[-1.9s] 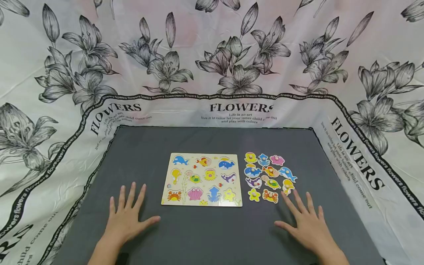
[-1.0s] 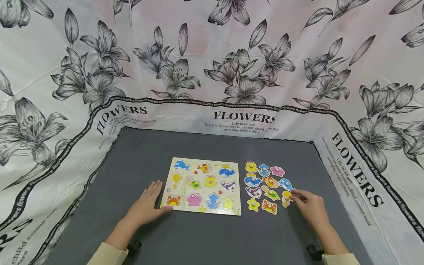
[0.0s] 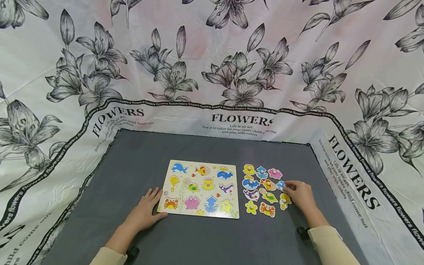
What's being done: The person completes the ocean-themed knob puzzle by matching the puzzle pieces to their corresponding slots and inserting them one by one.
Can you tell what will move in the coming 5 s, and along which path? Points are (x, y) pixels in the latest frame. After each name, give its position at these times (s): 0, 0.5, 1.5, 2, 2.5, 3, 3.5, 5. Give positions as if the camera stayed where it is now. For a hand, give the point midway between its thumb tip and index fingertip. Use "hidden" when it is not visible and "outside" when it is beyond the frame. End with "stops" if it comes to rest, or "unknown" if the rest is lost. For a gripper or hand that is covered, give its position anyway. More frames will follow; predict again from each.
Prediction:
light blue dolphin puzzle piece: (282, 185) (282, 185) (261, 177) (245, 172) (229, 169) (206, 170) (192, 168) (175, 169)
right hand: (286, 185) (287, 185) (265, 174) (250, 170) (233, 169) (212, 169) (196, 167) (180, 167)

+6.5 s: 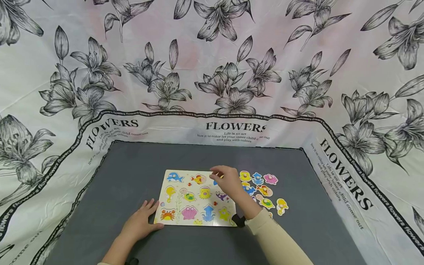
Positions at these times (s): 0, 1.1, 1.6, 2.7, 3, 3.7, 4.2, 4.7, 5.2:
orange and yellow fish puzzle piece: (265, 191) (263, 189) (263, 189) (233, 172) (221, 170) (199, 178) stops
right hand: (213, 173) (266, 186) (267, 188) (237, 170) (226, 169) (205, 174) (202, 176) (200, 178) (207, 169)

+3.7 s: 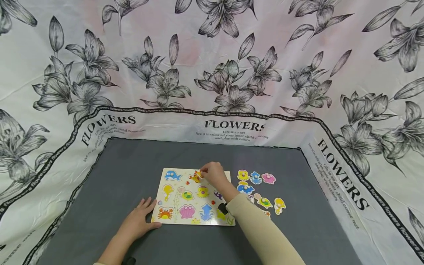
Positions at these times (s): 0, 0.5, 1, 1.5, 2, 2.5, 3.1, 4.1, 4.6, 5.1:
dark blue whale puzzle piece: (246, 188) (246, 188) (246, 188) (246, 188) (246, 188) (246, 188) (243, 189) (218, 180) stops
right hand: (204, 172) (200, 175) (198, 177) (205, 167) (226, 167) (243, 175) (246, 187) (223, 177) (220, 178) (225, 174)

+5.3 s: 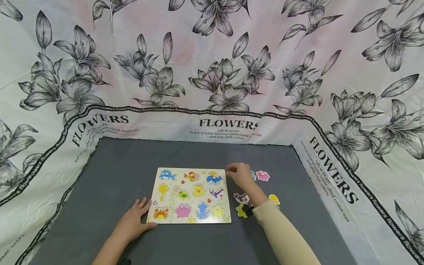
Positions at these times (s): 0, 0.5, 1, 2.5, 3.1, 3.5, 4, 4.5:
yellow seahorse puzzle piece: (274, 199) (273, 201) (273, 202) (231, 181) (197, 177) (175, 183) (162, 190) (160, 193)
right hand: (230, 170) (258, 180) (272, 199) (232, 181) (197, 176) (176, 180) (164, 188) (163, 192)

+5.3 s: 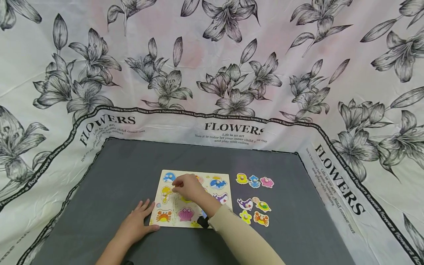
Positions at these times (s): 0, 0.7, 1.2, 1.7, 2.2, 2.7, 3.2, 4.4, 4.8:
green turtle puzzle piece: (262, 205) (262, 205) (262, 205) (261, 203) (257, 194) (223, 190) (199, 188) (184, 193) (185, 196)
right hand: (177, 187) (226, 184) (258, 195) (263, 202) (259, 194) (226, 190) (202, 188) (187, 191) (206, 180)

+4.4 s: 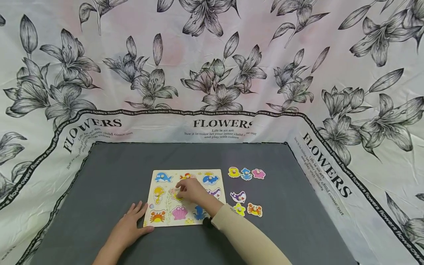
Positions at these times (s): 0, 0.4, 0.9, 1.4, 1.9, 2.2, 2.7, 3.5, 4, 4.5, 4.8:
round yellow fish puzzle piece: (234, 172) (234, 172) (233, 172) (233, 173) (231, 172) (222, 177) (196, 192) stops
right hand: (180, 191) (198, 179) (226, 173) (237, 170) (234, 169) (223, 174) (200, 190) (197, 190) (197, 190) (216, 178) (229, 178)

